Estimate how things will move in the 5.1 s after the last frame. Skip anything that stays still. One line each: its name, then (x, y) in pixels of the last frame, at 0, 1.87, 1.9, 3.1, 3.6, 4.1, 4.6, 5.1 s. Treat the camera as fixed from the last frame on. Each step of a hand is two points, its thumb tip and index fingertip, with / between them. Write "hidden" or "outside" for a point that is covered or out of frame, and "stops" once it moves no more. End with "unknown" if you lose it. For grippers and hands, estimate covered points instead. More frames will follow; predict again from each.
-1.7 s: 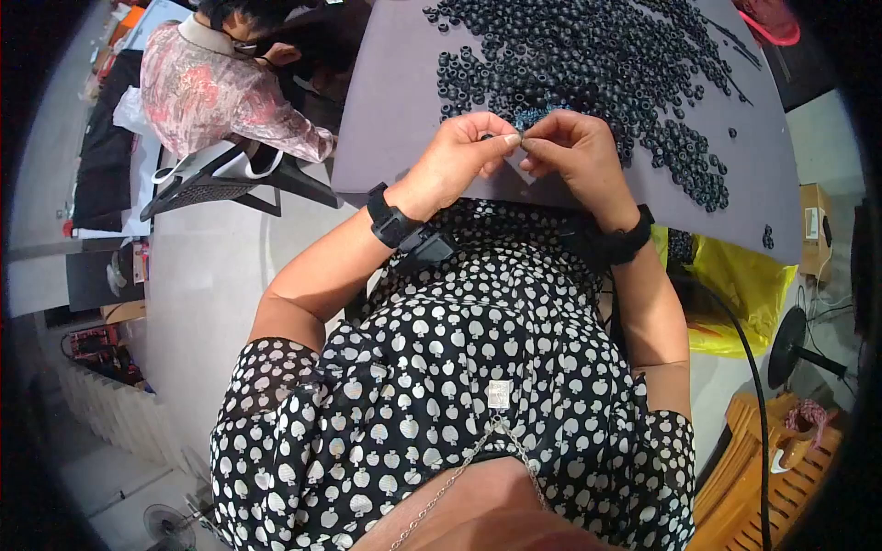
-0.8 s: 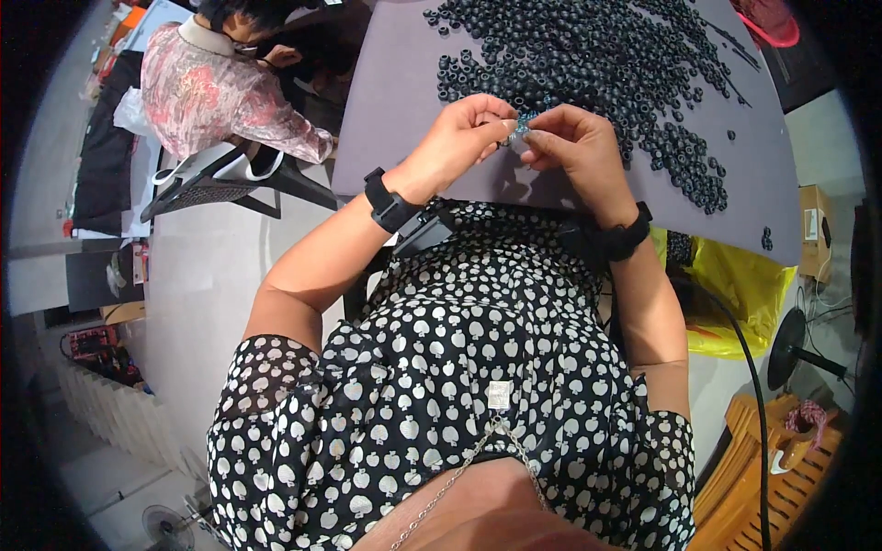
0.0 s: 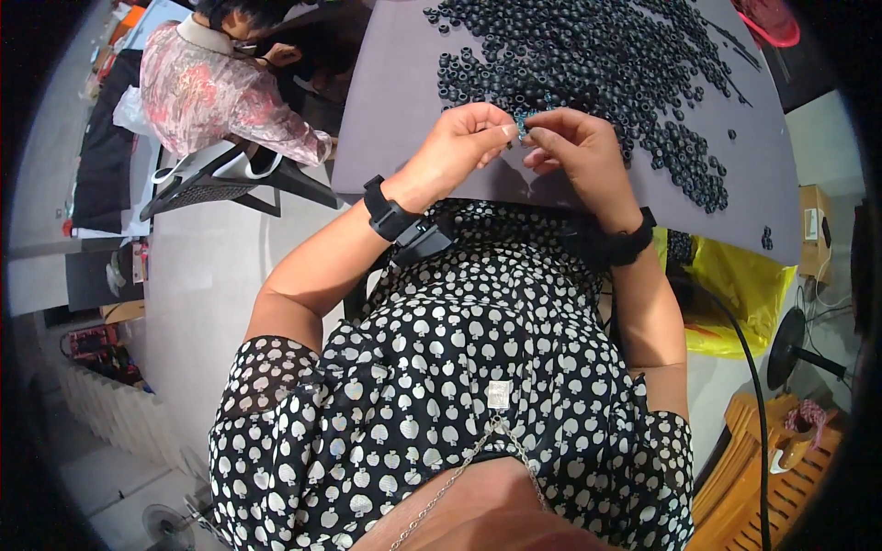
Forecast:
small blue metal piece: (522, 132) (524, 138) (527, 138) (518, 151) hidden hidden hidden hidden
black plastic ring cap: hidden hidden hidden (486, 143) (499, 147) (498, 145) (507, 198) (503, 215)
left hand: (512, 127)/(515, 133) (509, 114)/(508, 123) (508, 112)/(508, 119) (474, 132)/(500, 136) (490, 150)/(503, 145) (490, 142)/(510, 142) (501, 194)/(515, 200) (498, 216)/(506, 222)
right hand: (536, 131)/(531, 127) (530, 138)/(530, 129) (533, 137)/(533, 129) (525, 156)/(523, 149) unknown

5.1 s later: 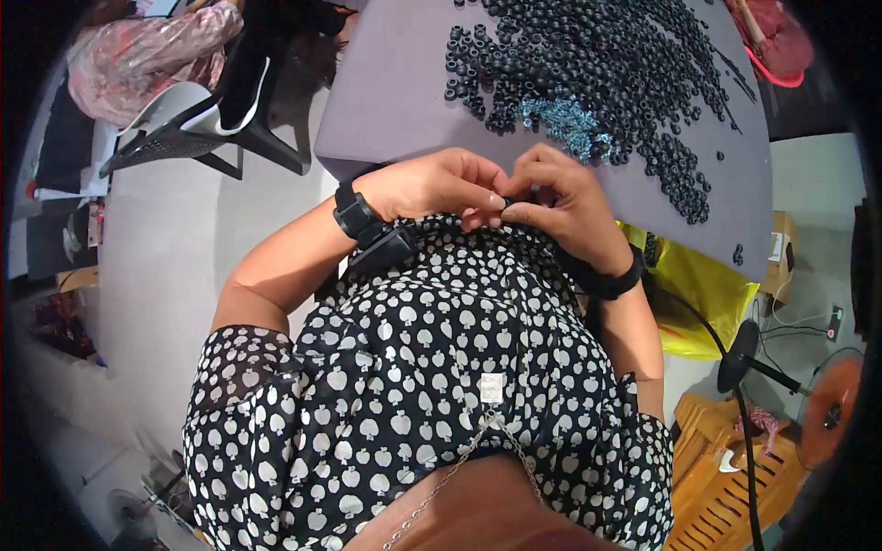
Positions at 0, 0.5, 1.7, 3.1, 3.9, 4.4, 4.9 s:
black plastic ring cap: (506, 201) (494, 132) (513, 112) (527, 123) (528, 124) (528, 132) (530, 142)
small black plastic insert: hidden hidden (530, 126) (556, 139) (542, 138) (539, 141) (542, 145)
left hand: (501, 202)/(507, 209) (486, 125)/(494, 133) (498, 108)/(509, 119) (514, 116)/(525, 124) (518, 119)/(529, 124) (521, 131)/(527, 130) (521, 136)/(528, 140)
right hand: (513, 213)/(509, 191) (572, 133)/(569, 119) (542, 134)/(529, 111) (563, 146)/(562, 137) (551, 146)/(552, 139) (545, 144)/(548, 139) (544, 149)/(545, 136)

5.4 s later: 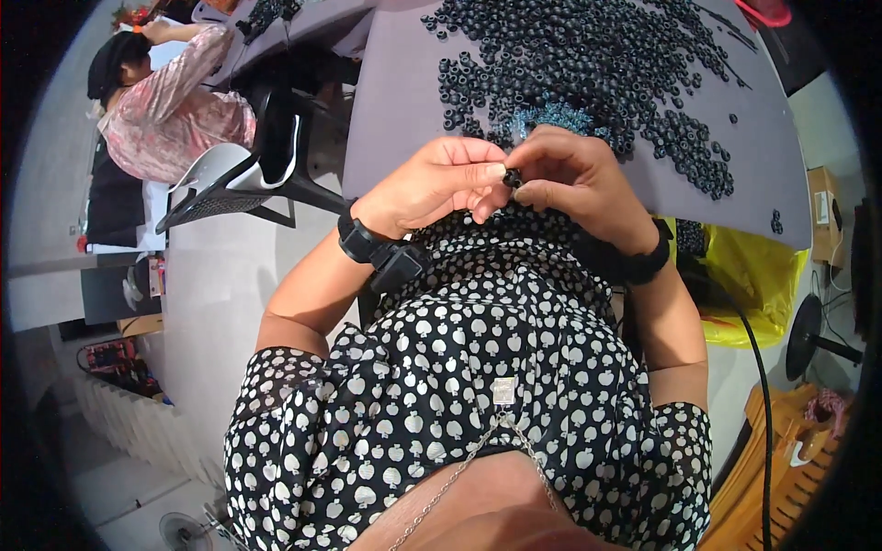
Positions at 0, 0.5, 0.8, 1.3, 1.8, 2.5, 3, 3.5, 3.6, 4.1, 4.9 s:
black plastic ring cap: (511, 178) (505, 149) (511, 159) (514, 182) (651, 126) hidden hidden hidden hidden hidden hidden
left hand: (498, 165)/(513, 172) (491, 142)/(509, 146) (498, 151)/(514, 154) (503, 168)/(515, 184) (467, 117)/(464, 115) (486, 94)/(487, 80) (490, 93)/(499, 83) (497, 78)/(511, 53) (493, 84)/(506, 60) (462, 66)/(450, 43) (452, 84)/(456, 70)
right hand: (522, 191)/(511, 173) (529, 172)/(533, 161) (524, 168)/(528, 159) (521, 195)/(511, 178) (647, 130)/(647, 124) (610, 126)/(605, 107) (597, 147)/(597, 130) (584, 142)/(585, 126) (586, 141)/(587, 126) (573, 146)/(573, 132) (547, 158)/(545, 141)

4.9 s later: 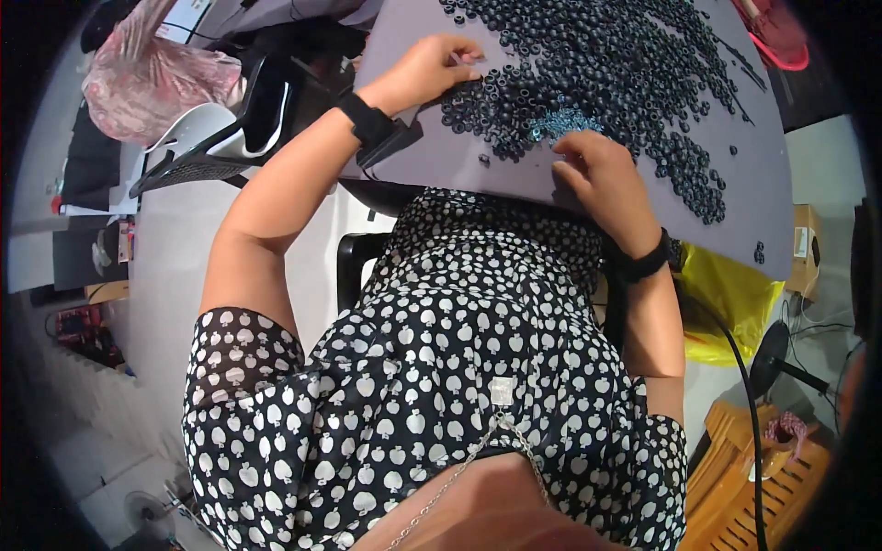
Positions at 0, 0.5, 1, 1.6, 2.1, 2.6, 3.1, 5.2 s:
black plastic ring cap: hidden hidden hidden (536, 116) (526, 139) (522, 134) (520, 126) (521, 159)
small blue metal piece: hidden hidden hidden (563, 148) (535, 146) (532, 148) (538, 134) (532, 161)
left hand: (474, 74)/(479, 60) (472, 147)/(479, 131) (501, 146)/(503, 134) (523, 119)/(527, 117) (516, 134)/(531, 136) (506, 126)/(527, 134) (510, 123)/(520, 136) (507, 150)/(520, 153)
right hand: (565, 166)/(565, 149) (554, 153)/(552, 143) (566, 150)/(565, 140) (573, 151)/(568, 150) (542, 147)/(539, 142) (542, 151)/(543, 144) (547, 140)/(547, 132) (545, 165)/(543, 161)

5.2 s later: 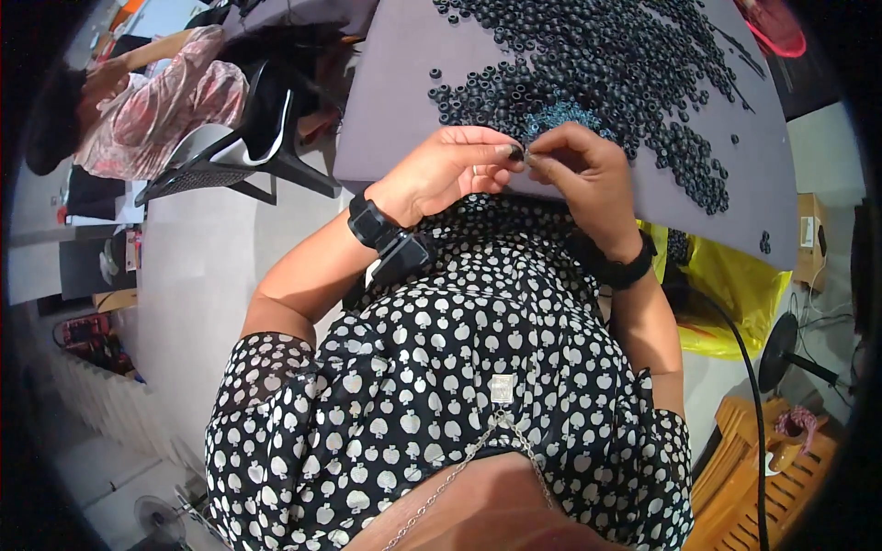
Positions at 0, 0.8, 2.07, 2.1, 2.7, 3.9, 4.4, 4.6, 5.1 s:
black plastic ring cap: (515, 153) (518, 194) (499, 147) (503, 146) (517, 140) stops
left hand: (500, 144)/(515, 147) (507, 187)/(517, 189) (484, 145)/(491, 150) (487, 143)/(495, 149) (503, 137)/(511, 146) (497, 135)/(509, 145) (503, 136)/(512, 144) stops
right hand: (539, 158)/(538, 154) (522, 201)/(521, 194) (535, 157)/(538, 146) (535, 156)/(537, 146) (532, 152)/(531, 142) (540, 153)/(530, 138) (542, 145)/(532, 131) (549, 144)/(535, 137) (554, 143)/(543, 137)

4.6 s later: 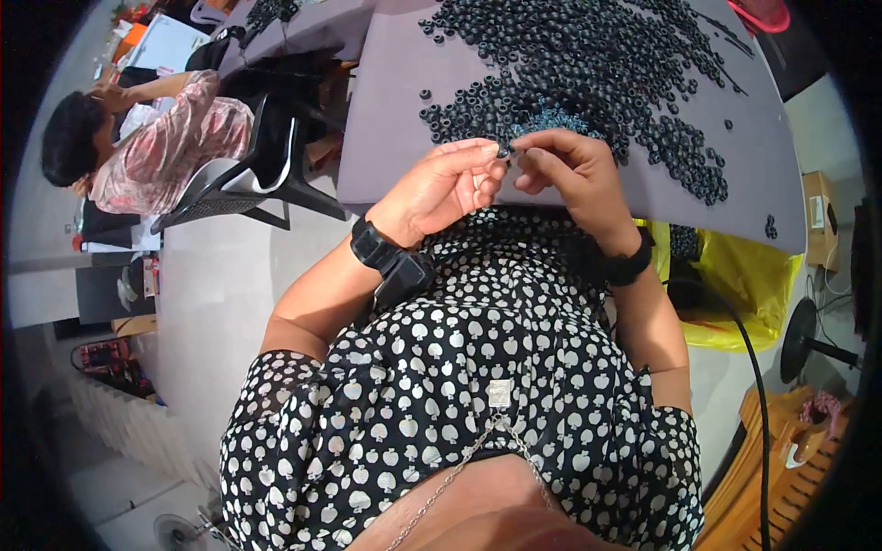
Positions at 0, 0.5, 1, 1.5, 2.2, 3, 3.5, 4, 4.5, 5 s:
black plastic ring cap: (503, 150) (501, 149) (505, 153) (505, 153) (508, 168) (645, 131) hidden hidden hidden hidden
black plastic ring cap: (426, 94) (426, 94) (426, 94) (426, 94) (426, 94) (426, 94) (421, 91) (469, 154) (472, 154) (487, 153)
left hand: (488, 147)/(497, 152) (489, 145)/(497, 152) (490, 147)/(501, 154) (489, 149)/(499, 156) (493, 163)/(503, 166) (414, 87)/(414, 87) (420, 92)/(413, 90) (457, 147)/(475, 145) (461, 149)/(478, 149) (474, 152)/(488, 148)
right hand: (534, 152)/(520, 147) (538, 151)/(528, 146) (531, 160)/(527, 149) (526, 162)/(521, 152) (518, 178)/(514, 165) (644, 144)/(643, 129) (653, 140)/(655, 116) (515, 165)/(510, 157) (513, 163)/(509, 154) (528, 165)/(525, 153)

